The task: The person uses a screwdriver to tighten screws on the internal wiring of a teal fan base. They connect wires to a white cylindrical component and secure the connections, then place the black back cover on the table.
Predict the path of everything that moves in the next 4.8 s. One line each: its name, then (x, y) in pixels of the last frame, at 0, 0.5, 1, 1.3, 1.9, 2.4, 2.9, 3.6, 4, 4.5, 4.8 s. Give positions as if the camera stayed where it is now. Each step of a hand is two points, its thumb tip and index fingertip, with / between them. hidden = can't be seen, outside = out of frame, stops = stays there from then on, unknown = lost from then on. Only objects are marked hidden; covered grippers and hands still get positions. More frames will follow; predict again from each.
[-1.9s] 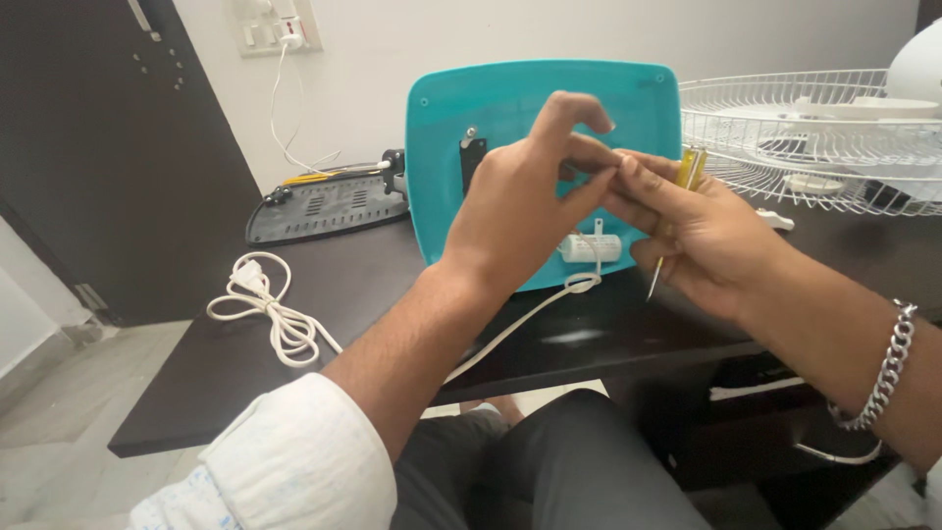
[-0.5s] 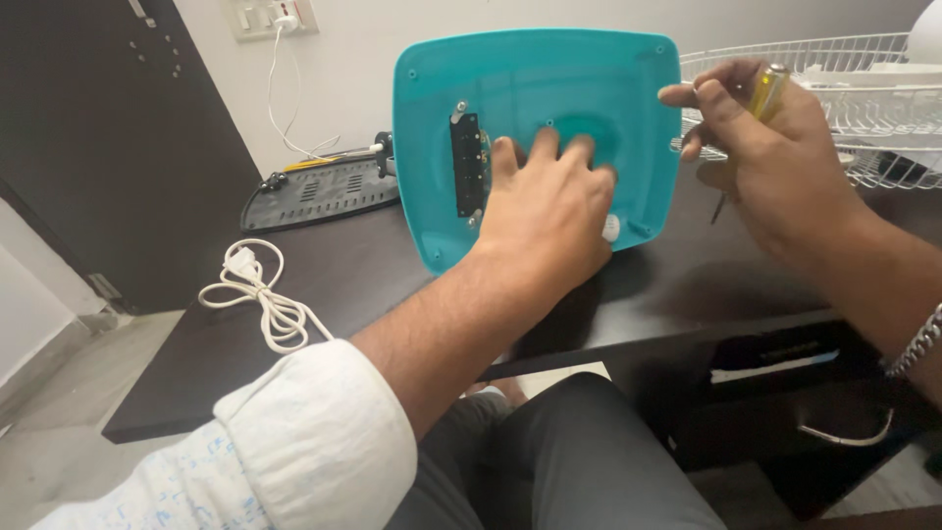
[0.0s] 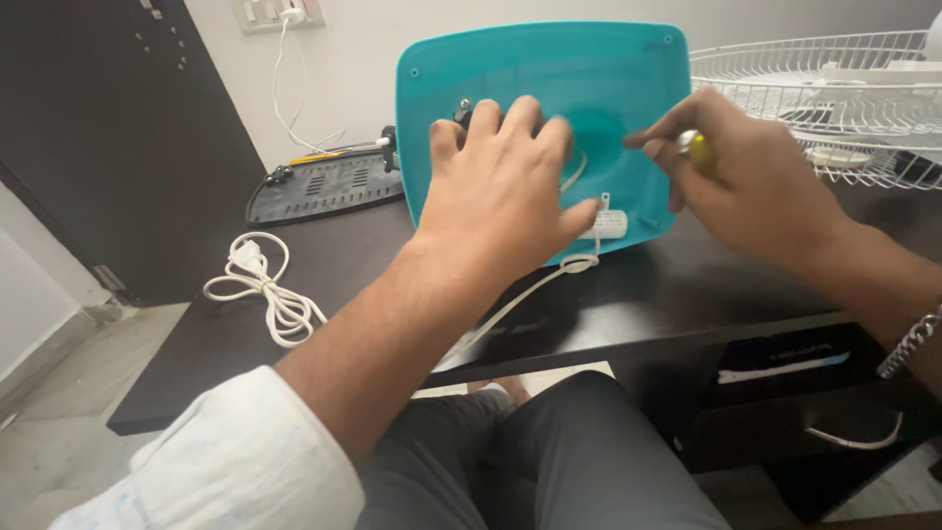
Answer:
yellow-handled screwdriver: (698, 155) (627, 223) (629, 224) (630, 226) (628, 213) (668, 199) (755, 313) outside (895, 202) (723, 196) (641, 239)
white cylindrical capacitor: (605, 224) (579, 224) (585, 219) (589, 217) (585, 223) stops
white power cord with plug: (274, 293) (266, 297) (247, 269) (300, 332) (278, 301) (274, 322) (500, 352) (872, 140) (811, 200) (607, 260) (846, 213)
left hand: (590, 217)/(553, 156) (570, 161)/(547, 156) (602, 210)/(554, 151) (515, 127)/(507, 81) (415, 162)/(429, 116) (250, 339)/(291, 308) (499, 328)/(502, 305) (613, 218)/(618, 151) (554, 242)/(591, 186) (550, 218)/(565, 187) (565, 188)/(550, 179)
right hand: (655, 150)/(663, 137) (611, 246)/(594, 223) (596, 256)/(589, 237) (612, 243)/(594, 222) (613, 228)/(591, 202) (626, 233)/(615, 218) (704, 320)/(693, 334) (924, 185)/(900, 172) (873, 226)/(842, 210) (686, 230)/(663, 213) (605, 266)/(591, 243)

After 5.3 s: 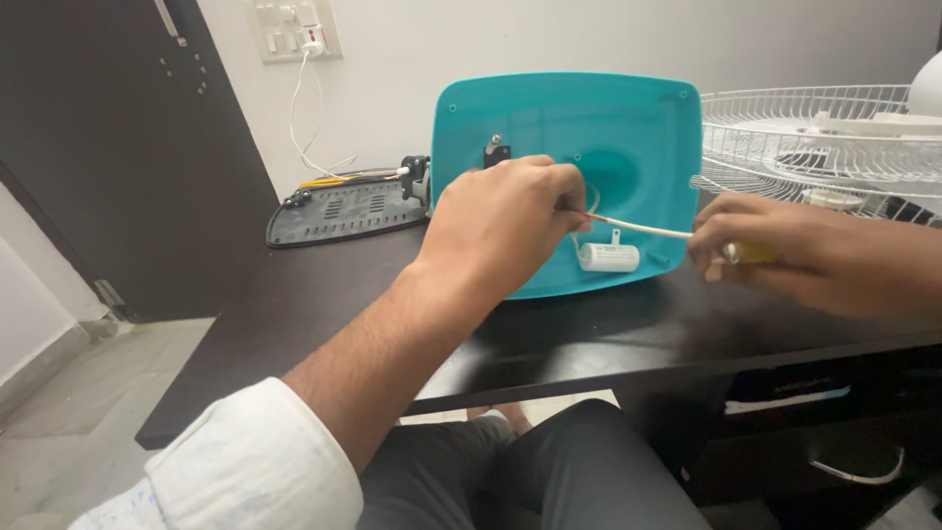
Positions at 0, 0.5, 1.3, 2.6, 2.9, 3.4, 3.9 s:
yellow-handled screwdriver: (751, 253) (798, 196) (776, 171) (674, 206) (666, 217) (630, 259) (644, 239)
white cylindrical capacitor: (609, 258) (609, 258) (631, 220) (599, 256) stops
white power cord with plug: (662, 233) (701, 190) (680, 174) (860, 257) (850, 256) stops
left hand: (586, 221)/(570, 213) (563, 253)/(569, 210) (619, 248)/(594, 209) (570, 150)/(565, 127) (560, 148)/(551, 138) (575, 167)/(569, 149) (564, 162)/(560, 154)
right hand: (720, 278)/(697, 272) (754, 209)/(746, 199) (737, 188)/(737, 171) (640, 221)/(640, 205) (644, 227)/(634, 210) (608, 276)/(590, 255) (617, 264)/(606, 251)

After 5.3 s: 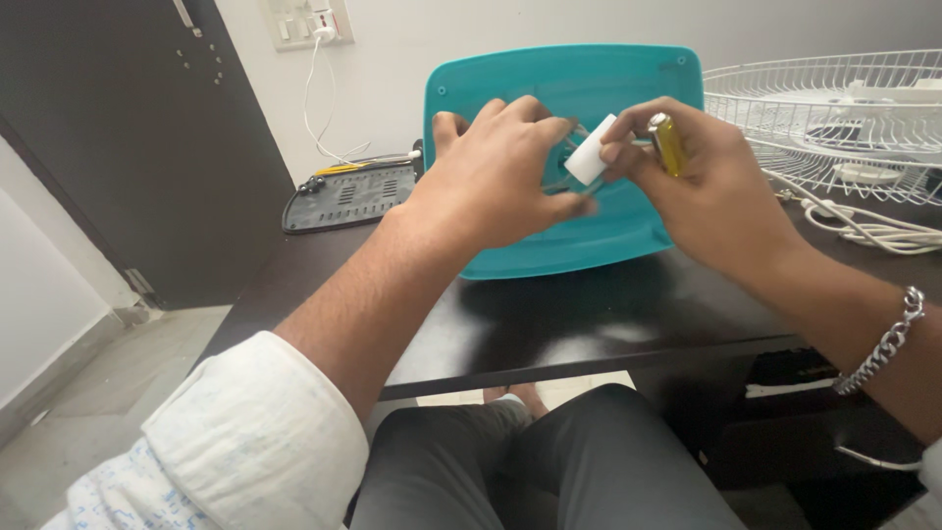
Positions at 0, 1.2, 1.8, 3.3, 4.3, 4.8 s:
teal fan base: (574, 184) (574, 184) (574, 184) (574, 184) (574, 184) (559, 159)
yellow-handled screwdriver: (670, 147) (675, 137) (662, 145) (672, 166) (661, 142) (660, 146)
white cylindrical capacitor: (593, 152) (569, 125) (547, 124) (592, 143) (592, 161) (590, 155)
left hand: (588, 208)/(571, 130) (582, 139)/(565, 77) (561, 134)/(542, 82) (599, 158)/(578, 111) (568, 129)/(564, 94) (554, 143)/(559, 122)
right hand: (608, 154)/(612, 146) (620, 130)/(619, 133) (612, 147)/(614, 145) (622, 128)/(618, 130) (613, 150)/(613, 144) (617, 150)/(619, 140)

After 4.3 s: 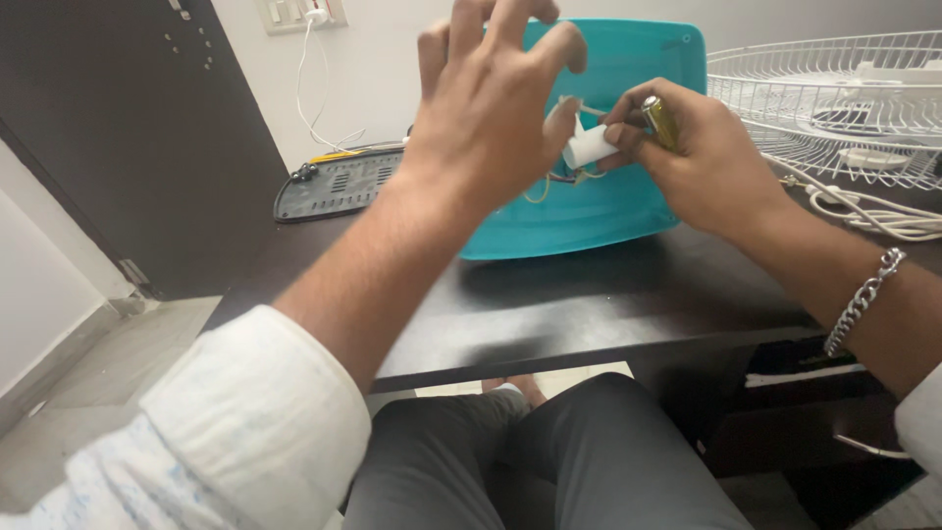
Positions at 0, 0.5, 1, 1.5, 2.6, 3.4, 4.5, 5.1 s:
teal fan base: (574, 177) (554, 141) (560, 149) (560, 147) (561, 147) (557, 149) (553, 145) (561, 162)
yellow-handled screwdriver: (662, 125) (661, 130) (648, 128) (649, 125) (684, 94) (642, 88) (630, 88) (651, 74)
white power cord with plug: (876, 215) (881, 218) (889, 219) (891, 218) (892, 219) (893, 216) (885, 216) (896, 210)
left hand: (565, 112)/(561, 74) (551, 127)/(556, 105) (571, 131)/(564, 109) (566, 127)/(572, 104) (566, 127)/(574, 109) (567, 122)/(574, 103) (566, 120)/(573, 101) (578, 139)/(573, 105)
right hand: (612, 134)/(613, 128) (617, 134)/(619, 124) (609, 131)/(616, 123) (607, 129)/(619, 118) (606, 122)/(615, 107) (585, 116)/(592, 104) (584, 111)/(582, 103) (582, 107)/(595, 108)

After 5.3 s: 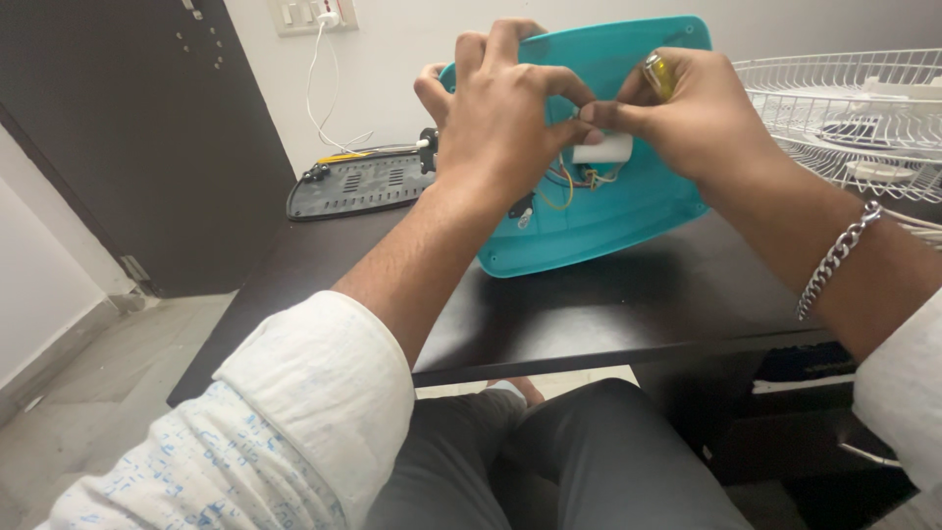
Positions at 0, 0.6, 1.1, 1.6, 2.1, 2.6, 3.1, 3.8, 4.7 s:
yellow-handled screwdriver: (659, 78) (665, 73) (651, 134) (659, 135) (660, 138) (658, 145) (658, 147) stops
left hand: (593, 141)/(584, 111) (587, 132)/(583, 114) (578, 128)/(584, 111) (591, 132)/(577, 112) (592, 125)/(577, 109) (597, 127)/(581, 109) (604, 119)/(583, 104) (598, 121)/(588, 103) (590, 121)/(588, 102)
right hand: (588, 119)/(621, 118) (591, 116)/(619, 117) (597, 195)/(614, 126) (602, 162)/(618, 118) stops

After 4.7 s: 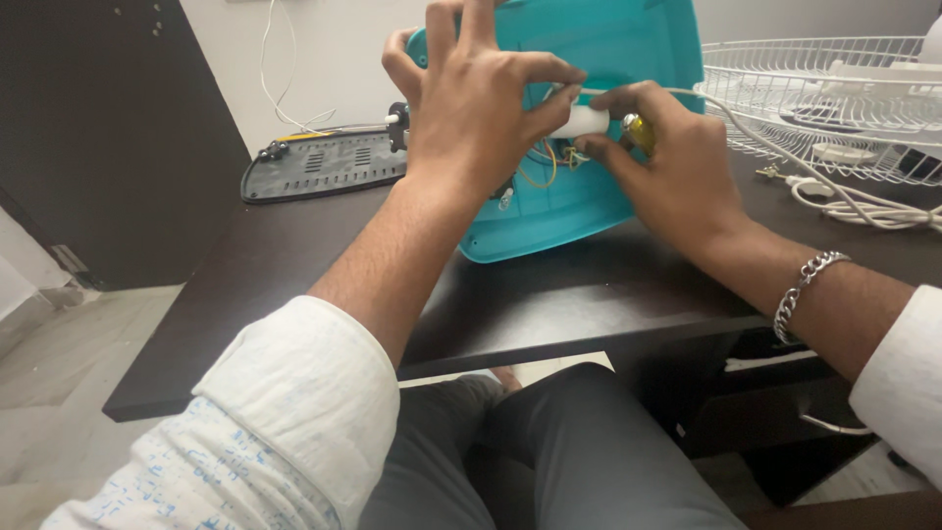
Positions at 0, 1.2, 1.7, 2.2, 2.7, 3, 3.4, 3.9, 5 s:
yellow-handled screwdriver: (640, 134) (636, 132) (633, 134) (630, 146) (629, 154) (626, 152) (629, 146) stops
white power cord with plug: (868, 209) (862, 204) (869, 195) (872, 190) (866, 192) (871, 193) (883, 191) (885, 195) (887, 197)
left hand: (567, 103)/(565, 83) (575, 110)/(559, 91) (572, 101)/(552, 93) (569, 102)/(562, 90) (570, 109)/(555, 92) (571, 105)/(546, 96) (568, 105)/(553, 92) (574, 111)/(557, 95) (572, 100)/(563, 89)

